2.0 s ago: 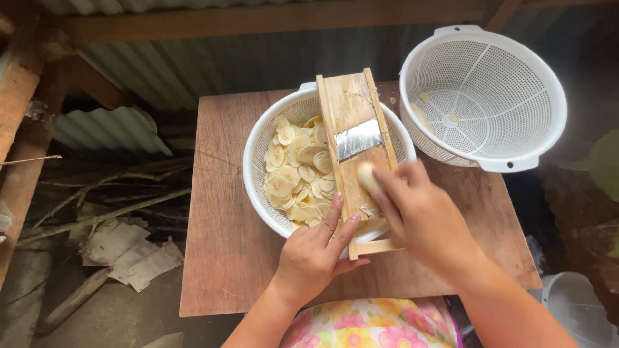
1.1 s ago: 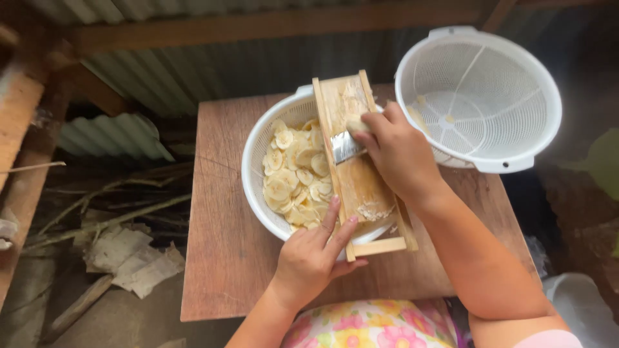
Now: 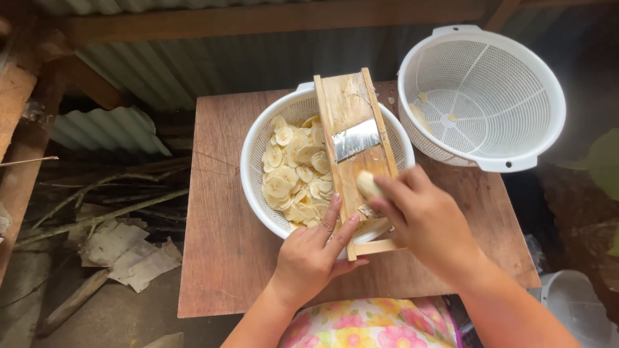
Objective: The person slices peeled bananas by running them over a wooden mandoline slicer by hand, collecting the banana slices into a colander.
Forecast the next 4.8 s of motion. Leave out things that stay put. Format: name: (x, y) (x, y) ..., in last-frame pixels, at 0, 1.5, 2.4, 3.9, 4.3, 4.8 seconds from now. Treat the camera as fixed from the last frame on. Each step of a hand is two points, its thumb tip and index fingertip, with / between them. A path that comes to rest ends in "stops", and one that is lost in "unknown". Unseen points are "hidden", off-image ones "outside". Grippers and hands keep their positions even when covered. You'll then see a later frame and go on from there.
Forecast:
short peeled banana piece: (368, 186) (359, 118) (373, 193) (362, 120) (367, 187) (364, 173)
right hand: (374, 204)/(376, 181) (355, 123)/(364, 118) (377, 205)/(378, 186) (360, 127)/(365, 118) (371, 201)/(373, 182) (375, 186)/(371, 166)

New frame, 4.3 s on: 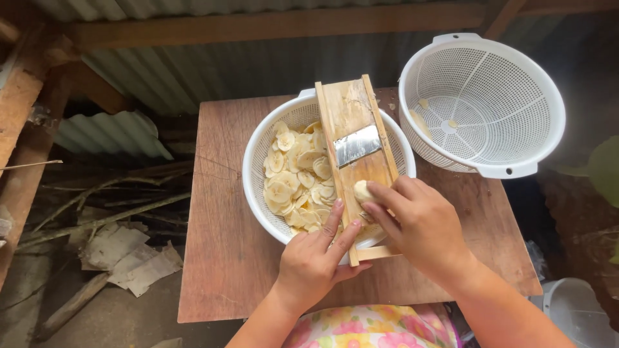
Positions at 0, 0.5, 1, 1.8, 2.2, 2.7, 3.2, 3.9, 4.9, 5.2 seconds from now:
short peeled banana piece: (365, 191) (362, 177) (362, 136) (368, 186) (359, 124) (360, 128) (369, 165) (366, 143) (364, 133) (368, 152)
right hand: (369, 205)/(371, 187) (373, 190)/(369, 171) (360, 138)/(369, 133) (375, 198)/(378, 185) (356, 123)/(363, 116) (359, 129)/(367, 126) (373, 176)/(378, 167) (366, 144)/(374, 142) (365, 142)/(363, 125) (373, 167)/(372, 146)

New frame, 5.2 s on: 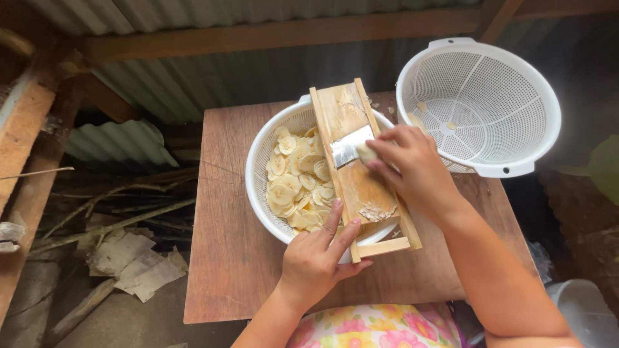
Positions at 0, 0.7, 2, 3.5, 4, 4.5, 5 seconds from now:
short peeled banana piece: (366, 153) (367, 181) (368, 177) (359, 159) (365, 136) (364, 159) (364, 167)
right hand: (371, 167)/(369, 146) (371, 198)/(372, 176) (370, 192)/(371, 171) (363, 172)/(358, 153) (362, 143)/(361, 126) (367, 170)/(362, 153) (367, 180)/(364, 163)

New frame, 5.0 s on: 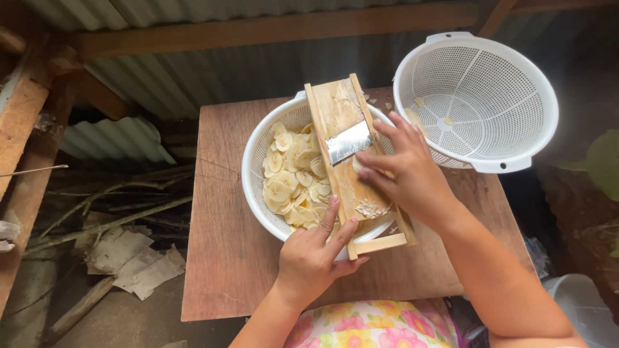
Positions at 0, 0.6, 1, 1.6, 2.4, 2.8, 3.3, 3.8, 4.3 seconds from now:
wooden mandoline slicer: (357, 165) (356, 167) (358, 166) (359, 167) (358, 167) (359, 167) (332, 160) (331, 163) (350, 169)
short peeled banana piece: (359, 164) (357, 141) (361, 166) (358, 140) hidden hidden hidden hidden hidden
whole peeled banana: (415, 121) (415, 121) (415, 121) (415, 121) (415, 121) (415, 121) (415, 121) (415, 121) (429, 125)
left hand: (363, 255)/(353, 219) (363, 257)/(354, 220) (362, 256)/(354, 220) (364, 255)/(356, 218) (363, 257)/(354, 220) (363, 259)/(354, 220) (320, 260)/(304, 214) (313, 259)/(300, 215) (345, 265)/(332, 228)
right hand: (362, 177)/(359, 160) (357, 148)/(359, 135) (365, 177)/(364, 165) (358, 146)/(357, 136) (357, 146)/(360, 127) (346, 86)/(346, 69) (385, 88)/(378, 89) (434, 109)/(430, 96) (428, 131)/(413, 105)

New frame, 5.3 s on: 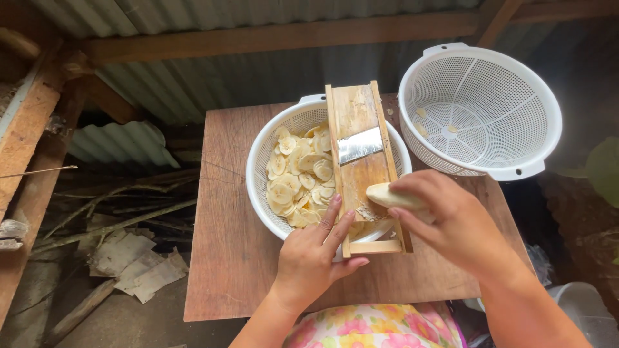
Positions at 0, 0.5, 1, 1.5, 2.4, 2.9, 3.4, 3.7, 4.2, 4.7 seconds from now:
whole peeled banana: (395, 196) (376, 150) (373, 153) (389, 191) (374, 129) (370, 181) (376, 194) (367, 133) (370, 182) (371, 178)
right hand: (395, 214)/(394, 189) (372, 160)/(374, 141) (372, 169)/(376, 152) (385, 205)/(387, 180) (364, 138)/(370, 123) (372, 199)/(374, 177) (378, 212)/(380, 190) (360, 135)/(365, 120) (369, 196)/(373, 175) (374, 192)/(379, 174)

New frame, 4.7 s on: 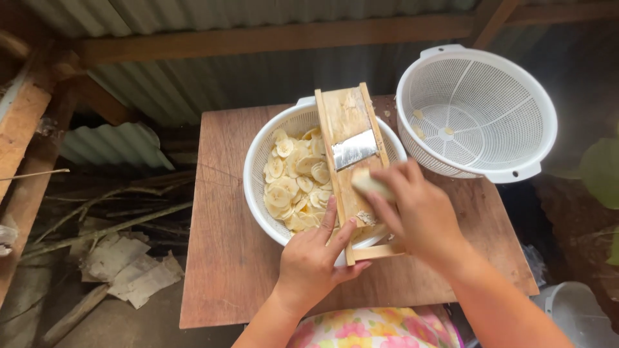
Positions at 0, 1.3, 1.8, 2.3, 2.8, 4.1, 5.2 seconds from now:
whole peeled banana: (369, 183) (361, 147) (358, 135) (361, 174) (371, 187) (351, 107) (356, 128)
right hand: (372, 196)/(376, 178) (358, 156)/(367, 140) (353, 139)/(360, 125) (365, 185)/(368, 167) (372, 203)/(377, 179) (347, 108)/(355, 105) (354, 132)/(361, 122)

